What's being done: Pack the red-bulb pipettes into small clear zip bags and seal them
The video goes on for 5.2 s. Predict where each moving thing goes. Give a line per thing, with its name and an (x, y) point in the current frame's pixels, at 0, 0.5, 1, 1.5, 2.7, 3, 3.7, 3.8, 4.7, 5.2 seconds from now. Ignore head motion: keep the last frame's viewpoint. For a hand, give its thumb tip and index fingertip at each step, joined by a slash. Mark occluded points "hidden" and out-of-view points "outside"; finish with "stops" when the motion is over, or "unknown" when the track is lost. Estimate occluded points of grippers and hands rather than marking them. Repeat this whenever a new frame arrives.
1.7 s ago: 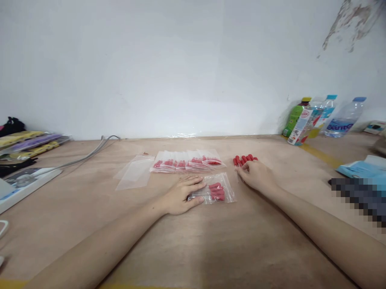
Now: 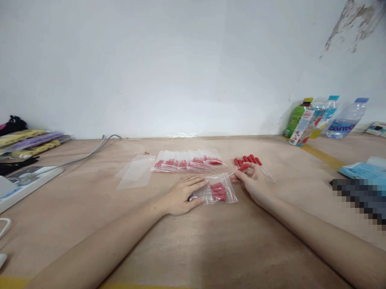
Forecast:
clear zip bag with pipettes: (213, 190) (213, 190) (213, 189) (213, 189) (220, 160) stops
small clear zip bag: (136, 173) (136, 173) (136, 173) (136, 173) (136, 173) (136, 168) (178, 156) (204, 178) (214, 199) (215, 198)
red-bulb pipette: (238, 171) (228, 176) (219, 178) (209, 182) hidden hidden hidden hidden hidden hidden
red-bulb pipette: hidden hidden hidden hidden hidden hidden hidden hidden (243, 164) (242, 176)
right hand: (234, 169)/(244, 166) (227, 175)/(234, 176) (222, 177)/(221, 178) (223, 174)/(224, 177) (224, 165)/(226, 165) (224, 164)/(227, 171) (238, 163)/(238, 169) (236, 164)/(238, 169) (239, 168)/(247, 159) (237, 174)/(247, 164)

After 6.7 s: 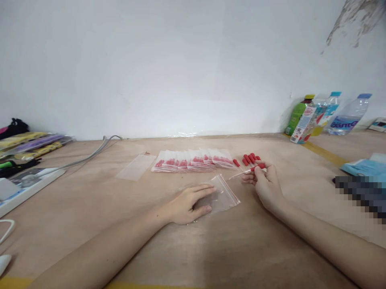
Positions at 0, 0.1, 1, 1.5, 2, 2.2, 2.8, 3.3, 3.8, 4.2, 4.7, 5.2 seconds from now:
red-bulb pipette: (248, 172) (248, 172) (247, 173) (233, 179) (224, 189) (221, 192) (217, 197) stops
red-bulb pipette: (240, 169) (240, 169) (240, 169) (240, 169) (240, 169) (240, 169) (240, 169) (246, 164) (245, 173) (226, 188) (217, 195) (218, 194)
left hand: (210, 210)/(219, 189) (210, 210)/(218, 190) (210, 210)/(218, 191) (210, 209)/(217, 185) (208, 206)/(216, 183) (204, 203)/(211, 189) (202, 200)/(212, 191) (203, 200)/(213, 192) (203, 200)/(212, 190) (205, 200)/(211, 181) (205, 202)/(213, 183) (205, 200)/(213, 188)
right hand: (253, 164)/(257, 165) (254, 164)/(257, 164) (252, 165)/(257, 167) (237, 174)/(238, 173) (231, 192)/(230, 189) (231, 192)/(227, 193) (241, 168)/(242, 170) (248, 169)/(245, 164) (243, 169)/(254, 164) (236, 187)/(237, 184) (232, 192)/(238, 200) (248, 163)/(254, 168)

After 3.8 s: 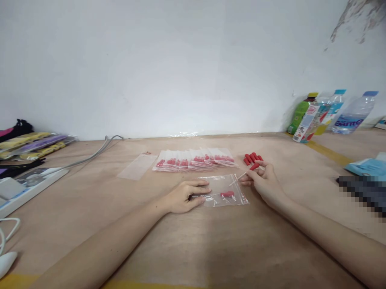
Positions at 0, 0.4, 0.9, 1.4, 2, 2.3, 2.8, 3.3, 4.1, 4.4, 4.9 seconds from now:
red-bulb pipette: (246, 173) (227, 187) (218, 195) stops
red-bulb pipette: hidden hidden hidden (254, 161) (249, 168) (248, 170) (225, 186) (216, 190) stops
red-bulb pipette: hidden hidden hidden hidden hidden hidden hidden hidden (259, 163) (251, 166) (248, 169)
left hand: (204, 200)/(213, 189) (206, 200)/(212, 181) (206, 201)/(214, 183) (206, 200)/(214, 188) (208, 201)/(215, 188) (207, 201)/(215, 188) (208, 201)/(213, 182) (207, 201)/(213, 184) stops
right hand: (245, 169)/(255, 163) (237, 186)/(238, 184) (233, 191)/(239, 199) (249, 163)/(256, 168) (243, 169)/(252, 155) (242, 169)/(254, 156) (235, 189)/(232, 187) (247, 168)/(246, 169) (255, 155)/(261, 162) (251, 157)/(258, 158) (249, 164)/(259, 164)

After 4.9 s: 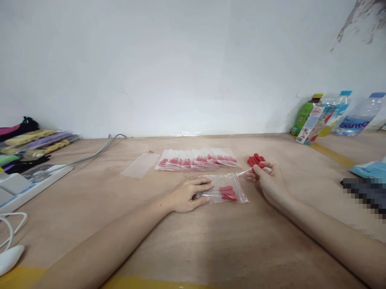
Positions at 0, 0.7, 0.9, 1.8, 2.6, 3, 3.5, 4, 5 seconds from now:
red-bulb pipette: (251, 169) (220, 184) (219, 186) (219, 186) (219, 186) (219, 186) hidden hidden hidden
red-bulb pipette: hidden hidden hidden (260, 156) (250, 170) (242, 177) (231, 179) (222, 181) (217, 181)
right hand: (251, 164)/(261, 165) (229, 181)/(233, 185) (236, 178)/(237, 182) (263, 160)/(266, 167) (248, 167)/(253, 168) (238, 176)/(244, 179) (239, 181)/(233, 180) (235, 178)/(231, 180) (228, 184)/(230, 188)

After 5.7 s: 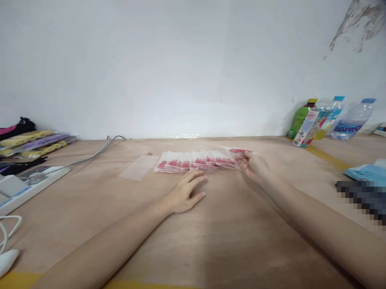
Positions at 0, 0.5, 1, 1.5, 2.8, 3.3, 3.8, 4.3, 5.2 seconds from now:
small clear zip bag: (238, 152) (232, 160) stops
small clear zip bag: (139, 167) (139, 167) (140, 163) hidden (212, 189) (214, 189) (214, 189) (213, 187) (220, 195)
red-bulb pipette: hidden hidden (265, 168) (267, 159) (246, 178) (249, 173) (252, 173) (228, 184) (222, 198)
left hand: (204, 194)/(210, 179) (182, 165)/(182, 158) (150, 166)/(146, 169) unknown
right hand: (243, 152)/(243, 150) (251, 163)/(254, 169) (260, 169)/(263, 171) (263, 159)/(276, 147) (237, 180)/(240, 179) (253, 168)/(260, 170) (255, 167)/(261, 169) (234, 182)/(235, 182) (234, 199)/(231, 201)

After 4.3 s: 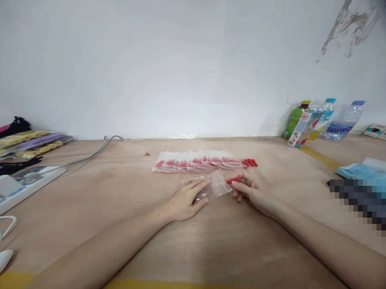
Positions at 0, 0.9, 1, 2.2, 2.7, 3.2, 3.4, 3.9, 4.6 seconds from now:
small clear zip bag: (210, 186) (216, 194) (216, 195) (222, 192) stops
red-bulb pipette: (225, 183) (219, 197) (217, 197) (221, 201) stops
red-bulb pipette: (259, 169) (259, 169) (259, 169) (258, 168) (263, 162) (244, 177) (235, 185) (226, 191) (224, 195)
left hand: (207, 200)/(210, 182) (207, 205)/(213, 189) (207, 205)/(213, 189) (206, 202)/(212, 196) (206, 202)/(211, 195) (207, 204)/(212, 187) stops
right hand: (231, 182)/(232, 181) (231, 198)/(228, 200) (229, 197)/(227, 199) (254, 167)/(259, 167) (258, 161)/(264, 150) (243, 174)/(251, 168) (238, 184)/(242, 179) (236, 196)/(233, 192) (233, 194)/(230, 195)

